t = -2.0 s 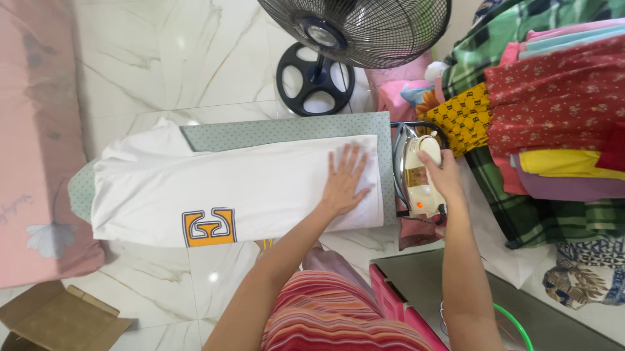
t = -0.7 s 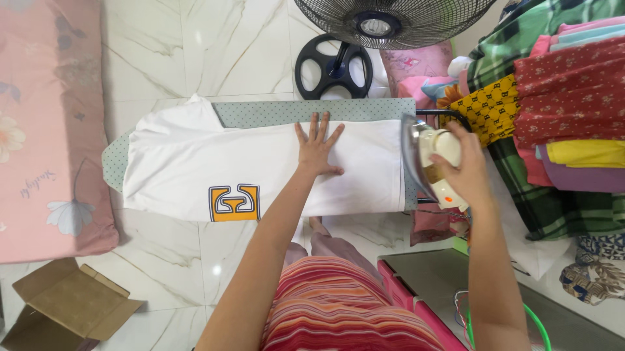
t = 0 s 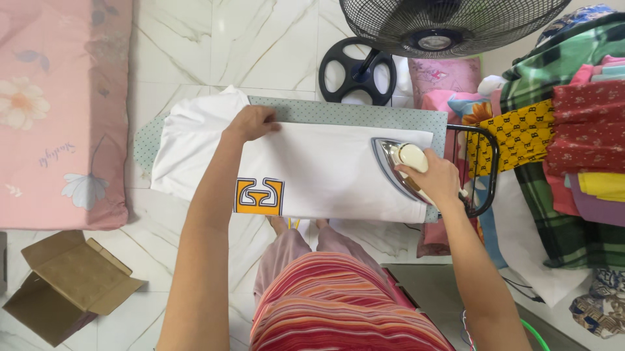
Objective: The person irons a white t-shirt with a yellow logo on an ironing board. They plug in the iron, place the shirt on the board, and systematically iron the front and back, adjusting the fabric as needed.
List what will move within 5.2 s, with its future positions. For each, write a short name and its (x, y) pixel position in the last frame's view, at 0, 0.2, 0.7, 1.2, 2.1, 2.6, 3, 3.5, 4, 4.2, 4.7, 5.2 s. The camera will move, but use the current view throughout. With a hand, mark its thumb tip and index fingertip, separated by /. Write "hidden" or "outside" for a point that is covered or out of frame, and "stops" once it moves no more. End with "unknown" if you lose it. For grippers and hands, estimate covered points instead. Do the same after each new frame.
cream electric iron: (408, 169) (402, 163) (377, 157) (351, 159) (291, 161) (365, 157) (405, 161) (396, 165) (314, 158) (355, 152) (419, 143) (372, 128)
white t-shirt with yellow logo: (291, 168) (288, 166) (278, 164) (281, 169) (282, 179) (287, 167) (272, 168) (272, 168) (272, 168) (272, 168) (282, 163) (280, 153)
left hand: (279, 128)/(271, 124) (266, 115)/(260, 121) (251, 115)/(246, 116) (157, 167)/(131, 171) (166, 167)/(158, 170) (170, 161)/(154, 158) (326, 173)/(323, 144) (248, 168)/(202, 150) (255, 196)/(202, 152) (253, 197)/(200, 152) (242, 124)/(255, 110) (240, 111)/(232, 107)
right hand: (396, 168)/(424, 164) (388, 161)/(415, 155) (364, 164)/(389, 150) (341, 167)/(360, 149) (277, 175)/(293, 150) (352, 160)/(371, 143) (397, 160)/(420, 151) (383, 169)/(402, 150) (303, 166)/(314, 146) (346, 159)/(360, 144) (412, 148)/(431, 132) (367, 134)/(380, 115)

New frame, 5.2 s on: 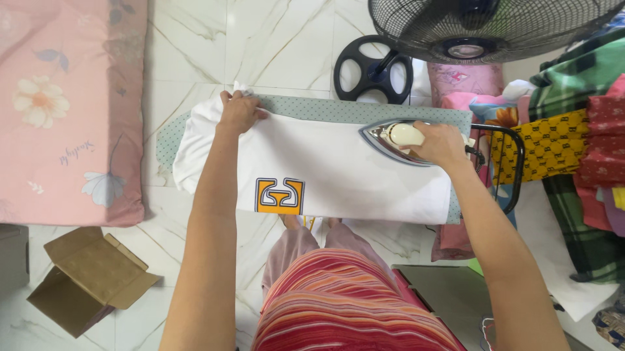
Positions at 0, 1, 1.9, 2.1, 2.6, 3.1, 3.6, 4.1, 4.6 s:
cream electric iron: (404, 141) (355, 150) (415, 171) (390, 171) (312, 175) (309, 180) (348, 177) stops
white t-shirt with yellow logo: (311, 164) (303, 171) (301, 178) (301, 178) (298, 182) (300, 185) (330, 187) (327, 189) (323, 186)
black iron power cord: (433, 200) (433, 200) (433, 200) (433, 200) (433, 200) (433, 200) (433, 200) (426, 227) (440, 241)
left hand: (266, 117)/(259, 112) (261, 121)/(260, 103) (314, 170)/(299, 140) (224, 165)/(185, 156) (187, 169)/(181, 170) (200, 165)/(163, 159) (224, 165)/(186, 140) (212, 159)/(173, 136) (216, 163)/(179, 150)
right hand: (399, 148)/(413, 128) (348, 159)/(361, 140) (415, 176)/(427, 157) (387, 175)/(402, 157) (311, 178)/(321, 159) (322, 192)/(327, 162) (370, 187)/(373, 176) (464, 255)/(473, 245) (518, 238)/(517, 237)

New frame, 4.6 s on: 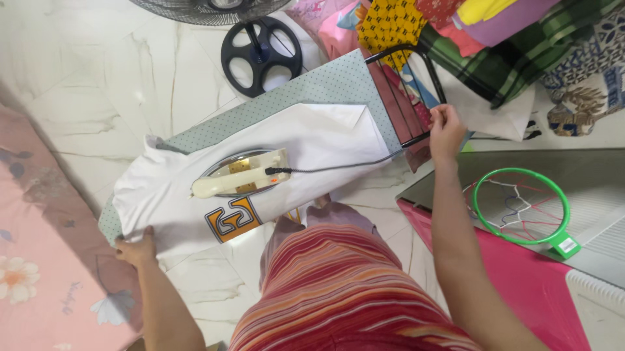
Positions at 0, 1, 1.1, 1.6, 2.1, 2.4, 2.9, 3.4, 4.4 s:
cream electric iron: (240, 175) (240, 175) (240, 175) (240, 175) (196, 192) (194, 204) (217, 186) (226, 185) (194, 214)
white t-shirt with yellow logo: (246, 185) (238, 180) (237, 175) (244, 177) (229, 188) (228, 197) (226, 194) (228, 195) (230, 205)
green dotted ironing board: (252, 158) (252, 158) (252, 158) (252, 158) (252, 158) (224, 178) (217, 185) (209, 194) (169, 224)
black iron power cord: (376, 162) (367, 203) (360, 200) (337, 101) (282, 176) (238, 237) stops
left hand: (151, 227)/(109, 239) (148, 222)/(122, 245) (147, 223)/(122, 248) (148, 219)/(123, 241) (165, 236)/(140, 255) (159, 245)/(133, 261) (167, 250)/(138, 266) (166, 248)/(137, 265) (141, 286)/(128, 287)
right hand: (437, 114)/(436, 114) (438, 186)/(439, 185) (427, 164)/(424, 161) (359, 17)/(364, 23) (196, 193)/(189, 175) (191, 203)/(179, 181) (223, 192)/(208, 173) (230, 183)/(219, 167) (195, 216)/(201, 197)

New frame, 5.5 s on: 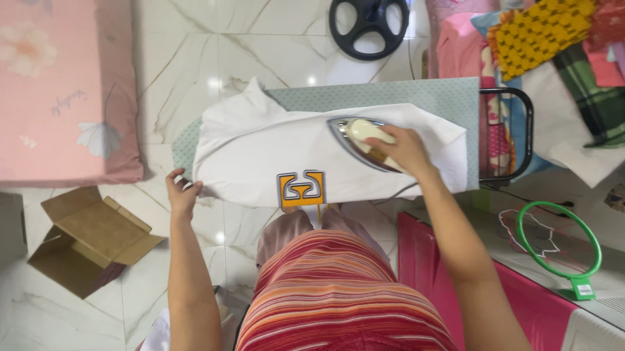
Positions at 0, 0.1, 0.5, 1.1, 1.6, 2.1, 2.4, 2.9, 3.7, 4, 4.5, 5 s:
cream electric iron: (369, 142) (401, 145) (454, 151) (423, 123) (365, 125) (372, 132) (373, 144) (506, 134) (518, 113) stops
white t-shirt with yellow logo: (322, 154) (319, 158) (314, 156) (310, 157) (322, 159) (313, 156) (321, 150) (318, 151) (329, 149) (338, 169) (344, 126) (337, 137)
left hand: (200, 184)/(180, 171) (192, 187)/(168, 172) (353, 156)/(348, 125) (257, 122)/(241, 115) (202, 112)/(182, 97) (177, 129)/(181, 135) (193, 132)/(187, 132) (202, 146)/(178, 140) (218, 137)/(207, 140) (194, 154)/(192, 141) (199, 81)/(163, 70) (213, 131)/(200, 135)
right hand: (368, 142)/(381, 130) (402, 142)/(410, 135) (464, 136)/(466, 142) (419, 124)/(436, 107) (355, 131)/(370, 116) (363, 146)/(377, 123) (364, 156)/(377, 142) (519, 107)/(525, 125) (434, 112)/(443, 94) (516, 142)/(519, 131) (470, 61)/(484, 44) (456, 140)/(468, 146)

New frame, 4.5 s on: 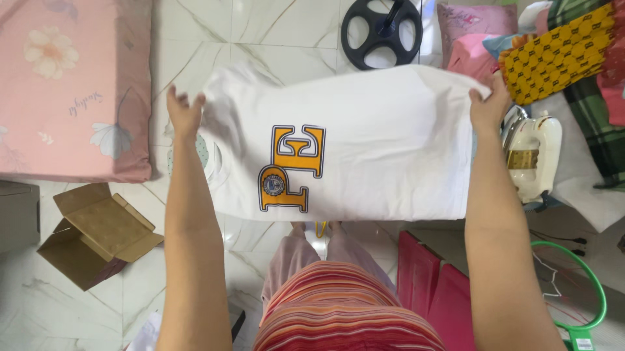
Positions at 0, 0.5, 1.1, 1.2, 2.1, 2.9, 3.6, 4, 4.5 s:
cream electric iron: (531, 156) (531, 156) (531, 156) (531, 156) (531, 156) (531, 156) (531, 156) (531, 156) (549, 159)
white t-shirt with yellow logo: (342, 146) (335, 156) (324, 162) (325, 157) (326, 178) (310, 166) (324, 175) (324, 178) (327, 183)
left hand: (204, 93)/(171, 81) (214, 142)/(201, 144) (201, 130)/(196, 130) (200, 127)/(196, 130) (220, 182)/(215, 186) (220, 164)/(216, 169) (222, 160)/(217, 166) (292, 155)/(284, 130) (208, 135)/(202, 133)
right hand: (471, 92)/(486, 77) (453, 168)/(465, 174) (446, 118)/(459, 118) (451, 111)/(461, 113) (434, 151)/(449, 138) (251, 92)/(260, 88) (302, 129)/(316, 98) (519, 151)/(559, 148) (546, 152)/(559, 152)

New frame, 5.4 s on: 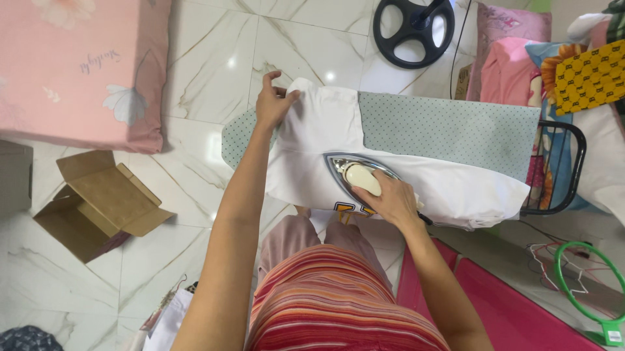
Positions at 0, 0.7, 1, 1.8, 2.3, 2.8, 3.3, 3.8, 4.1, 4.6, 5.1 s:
cream electric iron: (365, 182) (346, 167) (350, 168) (340, 148) (323, 135) (330, 159) (317, 128) (303, 146) (332, 164) (331, 172) (343, 176)
white t-shirt with yellow logo: (376, 180) (373, 184) (380, 184) (375, 178) (369, 168) (367, 169) (375, 173) (374, 165) (374, 164) (379, 166) (380, 163)
left hand: (298, 94)/(277, 73) (322, 93)/(322, 81) (363, 106)/(356, 100) (298, 141)/(312, 140) (303, 80)/(299, 77) (296, 64)/(295, 62) (274, 162)/(271, 171) (266, 172)/(265, 178) (266, 176)/(265, 179) (264, 190)/(254, 176) (262, 168)/(261, 148)
right hand: (353, 188)/(371, 178) (337, 170)/(358, 170) (344, 171)/(359, 168) (334, 139)/(348, 143) (316, 129)/(331, 129) (324, 161)/(338, 153) (304, 121)/(322, 119) (293, 157)/(307, 137) (324, 184)/(333, 164) (319, 195)/(328, 175) (327, 191)/(338, 171)

